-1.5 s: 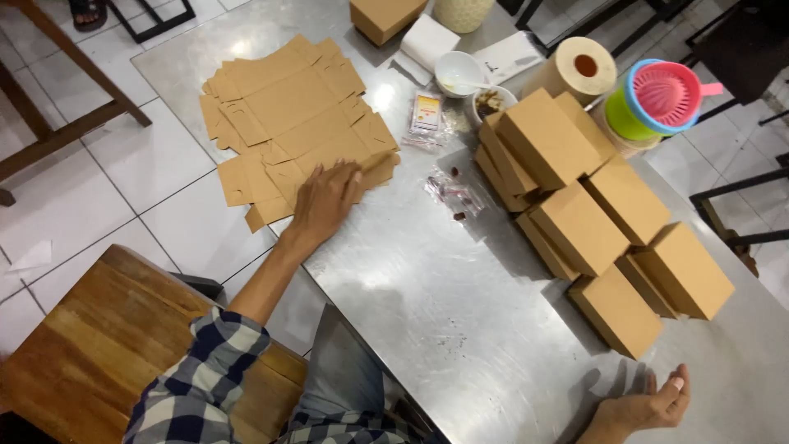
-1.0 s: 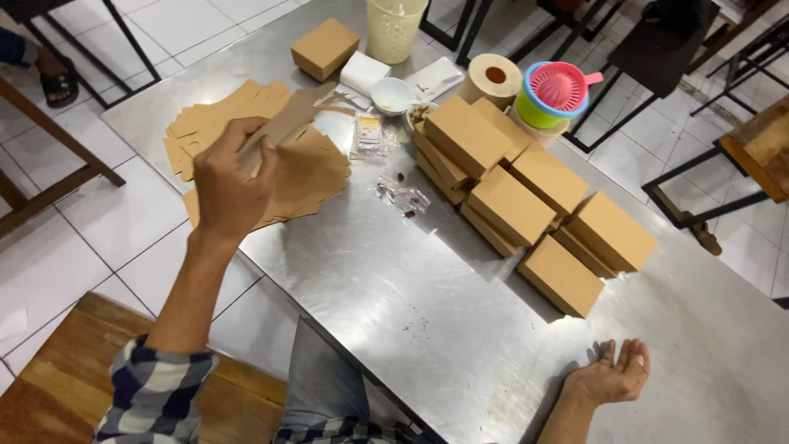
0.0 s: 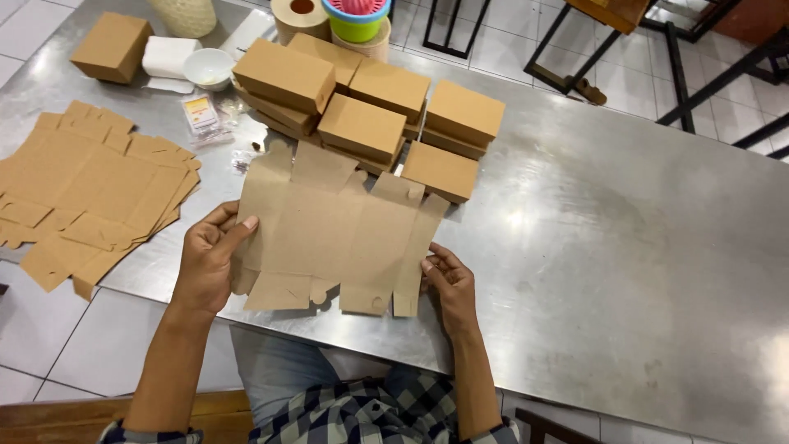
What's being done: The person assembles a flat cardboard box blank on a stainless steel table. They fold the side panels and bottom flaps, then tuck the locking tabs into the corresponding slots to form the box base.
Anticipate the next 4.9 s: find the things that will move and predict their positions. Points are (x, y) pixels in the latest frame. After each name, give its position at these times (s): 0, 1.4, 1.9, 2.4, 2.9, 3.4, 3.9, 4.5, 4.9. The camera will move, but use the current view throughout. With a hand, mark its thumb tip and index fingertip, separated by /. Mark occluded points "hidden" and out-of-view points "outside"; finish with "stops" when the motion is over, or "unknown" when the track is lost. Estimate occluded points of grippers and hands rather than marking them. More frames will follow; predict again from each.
flat brown cardboard box blank: (335, 232) (369, 270) (372, 271) (372, 273) (374, 272) (374, 269) (371, 268) (364, 263) (364, 259)
left hand: (254, 221)/(258, 205) (317, 257)/(310, 237) (334, 275)/(327, 246) (333, 269)/(326, 245) (335, 273)/(327, 245) (342, 275)/(332, 237) (426, 315)/(432, 269) (421, 323)/(426, 250) (424, 318)/(430, 249)
right hand: (426, 264)/(428, 245) (449, 294)/(454, 271) (451, 295)/(456, 272) (450, 297)/(456, 273) (453, 297)/(464, 267) (453, 298)/(462, 266) (451, 295)/(460, 263) (424, 297)/(426, 272) (428, 300)/(445, 236)

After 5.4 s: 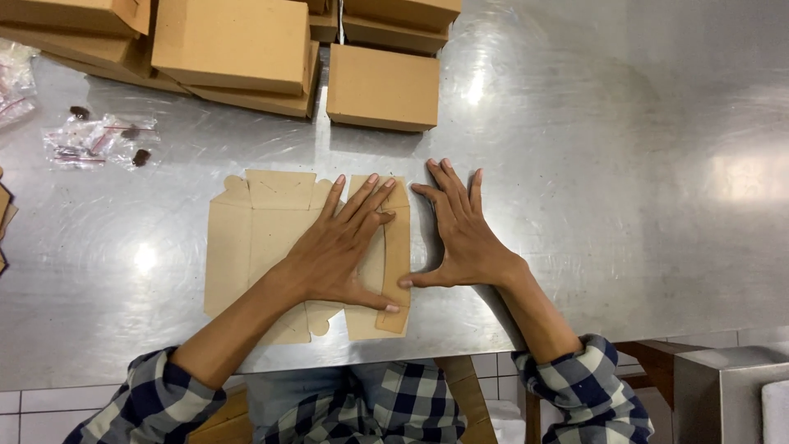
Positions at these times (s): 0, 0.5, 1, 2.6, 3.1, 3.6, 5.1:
right hand: (397, 290)/(411, 187) (407, 211)/(418, 197) (397, 246)/(419, 200) (401, 237)/(403, 186) (401, 212)/(415, 174) (403, 224)/(419, 174) (398, 244)/(423, 168)

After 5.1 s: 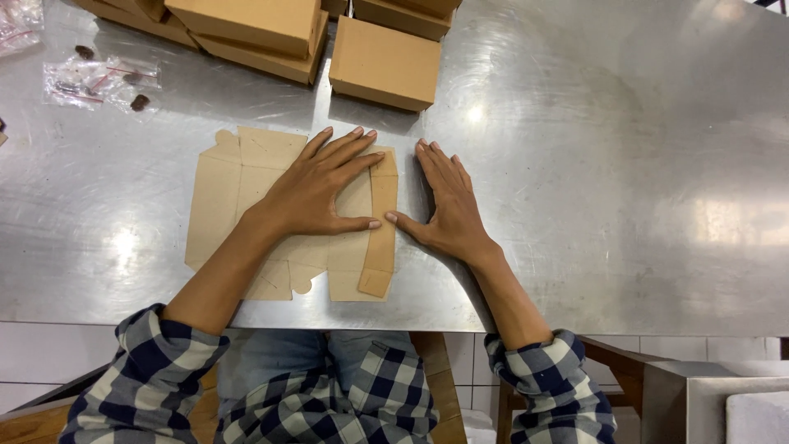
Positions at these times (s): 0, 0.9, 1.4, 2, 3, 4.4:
flat brown cardboard box blank: (293, 216) (292, 220) (311, 203) (310, 246) (302, 220) (303, 216)
left hand: (382, 231)/(384, 159) (355, 181)/(355, 147) (357, 235)/(364, 240) (353, 400)/(367, 322) (396, 278)/(406, 175) (389, 235)/(397, 175)
right hand: (386, 219)/(416, 147) (366, 226)/(399, 189) (434, 224)/(439, 213) (421, 254)/(408, 254) (401, 216)/(400, 150) (393, 262)/(393, 153)

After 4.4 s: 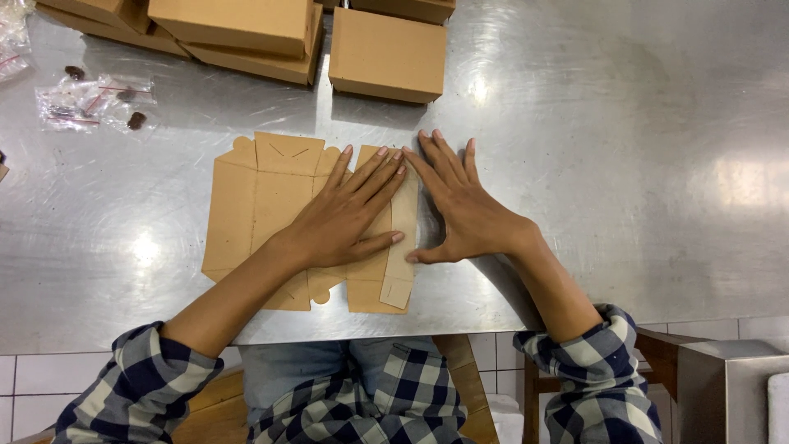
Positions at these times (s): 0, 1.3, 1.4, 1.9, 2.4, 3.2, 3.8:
right hand: (409, 264)/(401, 150) (419, 179)/(430, 127) (417, 180)/(431, 126) (406, 249)/(405, 144) (404, 277)/(397, 156) (416, 180)/(431, 133) (407, 252)/(405, 147)

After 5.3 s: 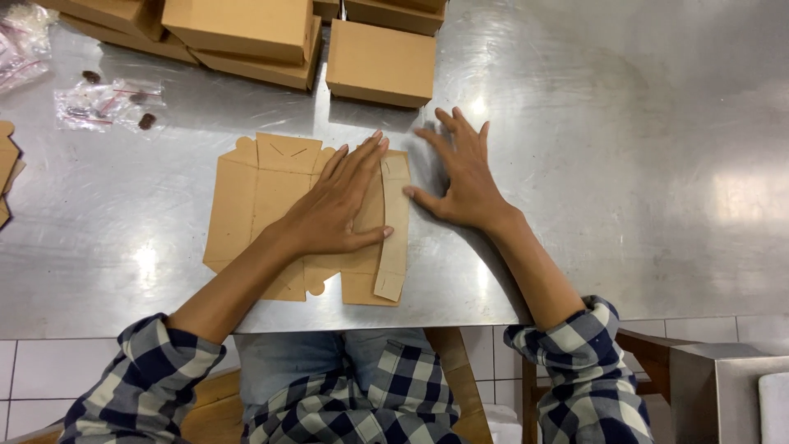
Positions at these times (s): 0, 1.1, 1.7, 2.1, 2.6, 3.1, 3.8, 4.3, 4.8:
flat brown cardboard box blank: (308, 220) (308, 242) (350, 251) (366, 244) (363, 245) (375, 185) (361, 167) (361, 180) (352, 181)
left hand: (391, 233)/(389, 145) (352, 380)/(355, 360) (386, 304)/(372, 245) (393, 307)/(390, 251) (356, 176)/(346, 129) (397, 100)/(410, 62) (330, 153)/(306, 109) (335, 145)/(320, 136) (326, 116)/(287, 99)
right hand: (404, 195)/(413, 133) (421, 282)/(396, 268) (409, 297)/(410, 271) (422, 320)/(425, 323) (420, 326)/(420, 337) (417, 274)/(416, 267) (418, 250)/(427, 259) (419, 249)/(427, 259) (420, 257)/(434, 272)

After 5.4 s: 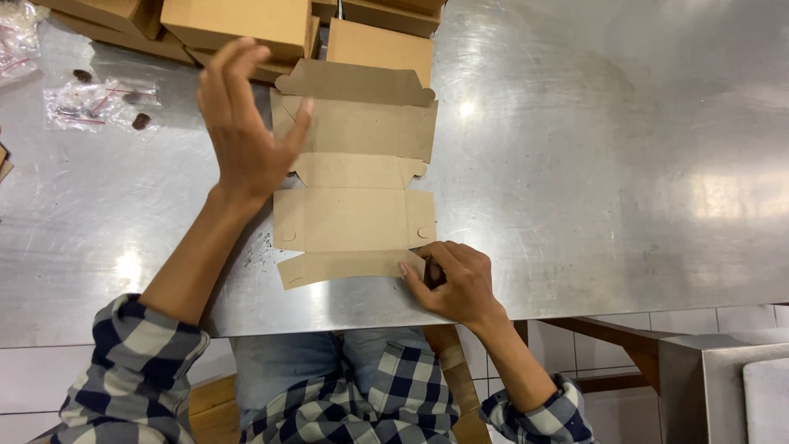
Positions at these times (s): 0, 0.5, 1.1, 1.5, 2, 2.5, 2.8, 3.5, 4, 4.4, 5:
left hand: (313, 101)/(275, 63) (396, 269)/(400, 183) stops
right hand: (403, 263)/(419, 263) (395, 272)/(386, 229) (393, 278)/(394, 217) (397, 252)/(398, 213) (395, 258)/(396, 215) (393, 275)/(395, 216) (391, 268)/(396, 216) (396, 256)/(397, 216) (391, 272)/(395, 219) (392, 268)/(395, 218) (395, 250)/(397, 215)

